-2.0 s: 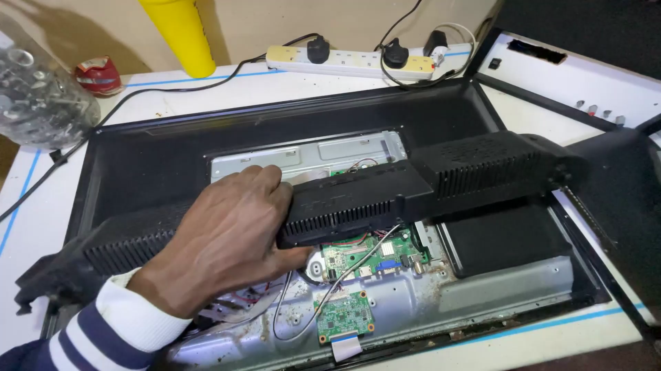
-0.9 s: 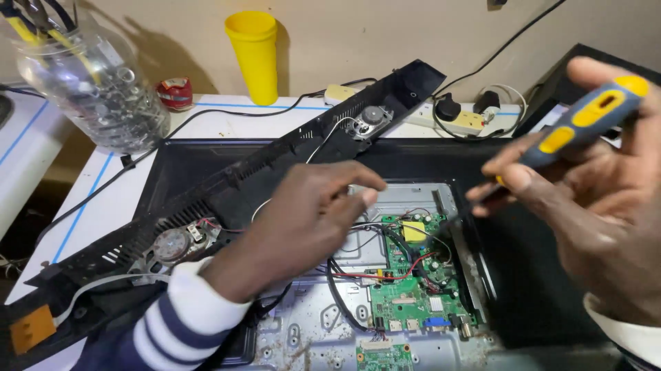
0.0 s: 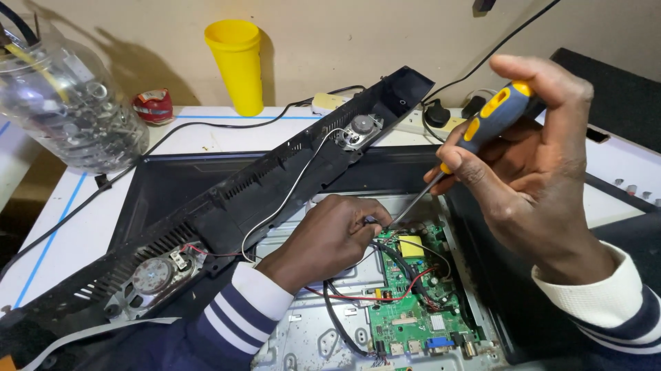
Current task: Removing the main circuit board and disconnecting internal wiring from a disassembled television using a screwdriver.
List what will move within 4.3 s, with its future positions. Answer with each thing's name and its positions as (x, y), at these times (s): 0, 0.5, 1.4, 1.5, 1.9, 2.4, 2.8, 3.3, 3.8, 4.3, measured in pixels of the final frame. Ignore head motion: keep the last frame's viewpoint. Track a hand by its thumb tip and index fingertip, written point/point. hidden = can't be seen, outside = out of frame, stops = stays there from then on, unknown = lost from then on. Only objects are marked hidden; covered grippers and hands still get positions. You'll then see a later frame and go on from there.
grey and yellow screwdriver: (460, 150) (444, 150) (429, 158) (420, 169) (413, 151) (404, 145) (413, 140) (416, 146) (423, 145) (425, 141)
left hand: (376, 229)/(388, 231) (388, 230)/(390, 231) (391, 225)/(396, 224) (391, 227)/(399, 223) (394, 226)/(374, 235) (385, 224)/(367, 237) (364, 227)/(352, 240) (373, 233)/(381, 236) (377, 233)/(379, 237) (382, 237)/(378, 238)
right hand: (443, 153)/(497, 71) (420, 139)/(439, 74) (496, 47)/(429, 113) (471, 40)/(436, 139) (459, 55)/(393, 92) (370, 190)/(392, 173) (394, 189)/(388, 184) (382, 208)/(390, 197) (391, 206)/(382, 193) (391, 204)/(386, 190)

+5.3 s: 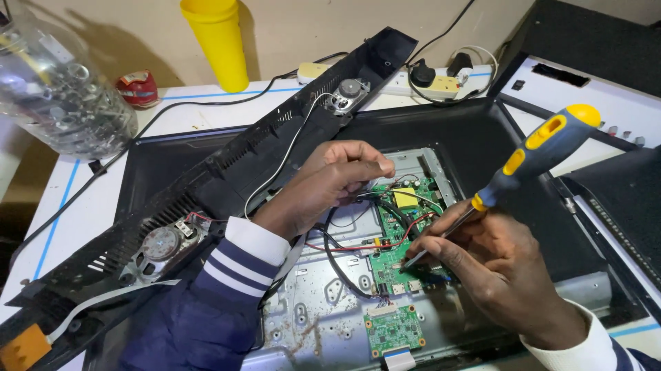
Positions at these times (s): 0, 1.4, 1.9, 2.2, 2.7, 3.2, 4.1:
grey and yellow screwdriver: (498, 189) (470, 213) (452, 253) (467, 220) (461, 198) (467, 191) (475, 206)
left hand: (391, 167)/(389, 175) (402, 269)/(413, 261) (408, 279)/(414, 269) (403, 280)/(412, 268) (405, 275)/(405, 266) (393, 276)/(389, 268) (396, 281)/(396, 269)
right hand: (432, 247)/(435, 235) (414, 264)/(413, 247) (474, 216)/(474, 163) (535, 211)/(484, 171) (399, 267)/(423, 240) (432, 240)/(407, 223) (408, 267)/(410, 245)

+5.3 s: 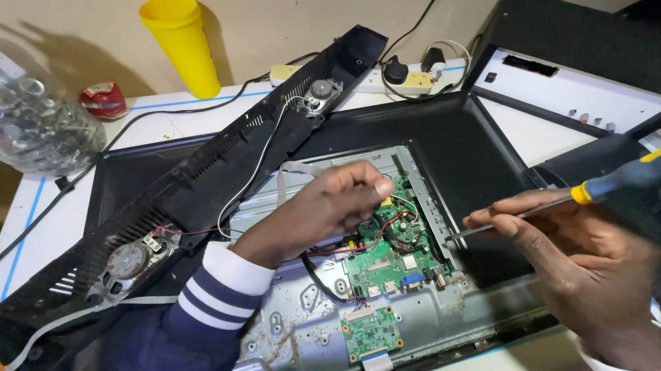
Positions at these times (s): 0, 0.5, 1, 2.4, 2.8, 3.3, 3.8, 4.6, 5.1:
grey and yellow screwdriver: (599, 189) (538, 110) (472, 83) (431, 96) (462, 86) (448, 88) (462, 81) (467, 87) (469, 87)
left hand: (387, 193)/(383, 204) (386, 158)/(402, 158) (380, 176)/(405, 172) (413, 168)/(412, 171) (413, 168)/(403, 176) (406, 174)/(400, 173) (388, 178)/(398, 187) (390, 180)/(383, 188) (391, 181)/(394, 188)
right hand: (502, 219)/(498, 213) (463, 146)/(457, 145) (423, 131)/(423, 127) (441, 85)/(423, 46) (481, 30)/(413, 53) (408, 139)/(431, 129) (419, 138)/(415, 126) (406, 147)/(412, 146) (412, 154)/(409, 139)

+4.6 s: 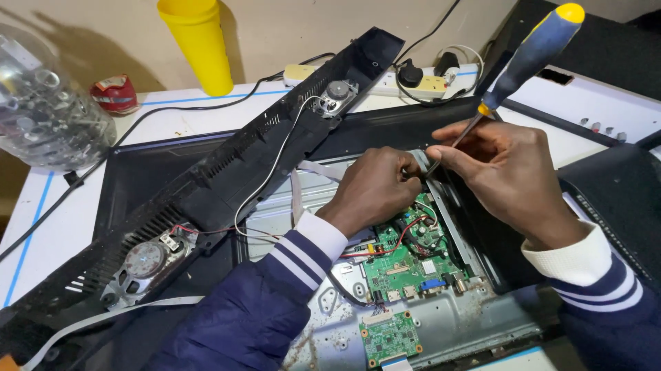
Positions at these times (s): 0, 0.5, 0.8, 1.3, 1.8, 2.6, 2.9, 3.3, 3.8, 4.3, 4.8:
grey and yellow screwdriver: (498, 94) (499, 93) (530, 88) (612, 196) (576, 214) (554, 219) (568, 239) (573, 247) (574, 225) (574, 223) (578, 241)
left hand: (411, 184)/(404, 192) (412, 185)/(414, 192) (425, 178)/(414, 190) (391, 140)/(408, 152) (422, 160)/(428, 163) (481, 272)/(463, 268) (485, 282)/(485, 276) (484, 282)/(474, 273) (487, 275)/(468, 268) (467, 273)/(475, 260) (432, 257)/(486, 255)
right hand: (432, 151)/(438, 151) (437, 159)/(433, 144) (446, 153)/(448, 138) (506, 248)/(506, 243) (489, 259)/(488, 252) (483, 270)/(487, 252) (582, 245)/(595, 179) (640, 249)/(619, 196) (518, 267)/(508, 248) (493, 264)/(492, 248) (491, 265)/(493, 252)

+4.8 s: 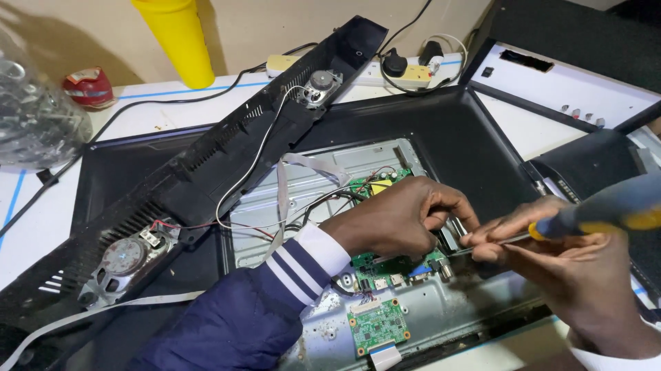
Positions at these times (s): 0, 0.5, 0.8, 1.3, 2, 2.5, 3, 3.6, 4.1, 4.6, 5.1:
grey and yellow screwdriver: (562, 223) (554, 196) (558, 217) (603, 203) (641, 270) outside (644, 246) (495, 258) (473, 259) (477, 260) (487, 253)
left hand: (420, 244)/(473, 240) (422, 246)/(471, 236) (418, 245)/(471, 240) (428, 246)/(471, 239) (441, 244)/(470, 245) (482, 257)/(484, 248) (458, 195)/(460, 216) (394, 240)/(371, 234) (398, 221)/(382, 239) (365, 273)/(356, 266) (318, 308)/(315, 301)
right hand: (478, 250)/(479, 237) (493, 240)/(477, 226) (483, 253)/(483, 234) (503, 239)/(487, 218) (517, 265)/(525, 263) (556, 271)/(558, 260) (589, 226)/(581, 221) (461, 292)/(465, 296) (445, 291)/(451, 290) (448, 294)/(451, 289) (458, 290)/(457, 285)

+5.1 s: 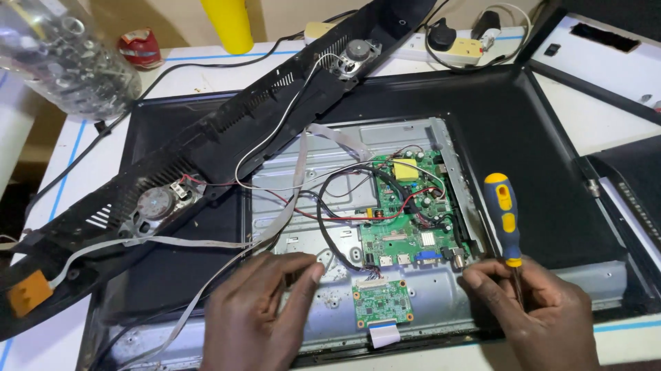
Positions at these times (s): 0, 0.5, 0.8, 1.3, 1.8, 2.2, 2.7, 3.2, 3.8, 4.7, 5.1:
grey and yellow screwdriver: (510, 245) (501, 244) (494, 238) (490, 240) (493, 239) (494, 240) (495, 240) (551, 219) (552, 219) (577, 233) (558, 237)
green main circuit board: (409, 212) (409, 212) (410, 210) (406, 209) (407, 209) (408, 210) (407, 209) (408, 210) (406, 212) (366, 286) (311, 188)
left hand: (318, 270)/(318, 264) (360, 288)/(357, 280) (374, 269)/(346, 244) (378, 250)/(340, 221) (382, 254)/(350, 229) (380, 268)/(354, 221) (388, 271)/(370, 208) (389, 266)/(369, 203) (387, 265)/(370, 201) (285, 365)/(316, 267) (199, 243)/(229, 283)
right hand: (472, 279)/(471, 274) (462, 279)/(464, 273) (451, 271)/(460, 276) (449, 270)/(455, 278) (450, 271)/(454, 271) (452, 273)/(454, 270) (451, 273)/(455, 269) (476, 239)/(513, 267) (481, 233)/(490, 225) (500, 235)/(506, 255) (472, 245)/(493, 276)

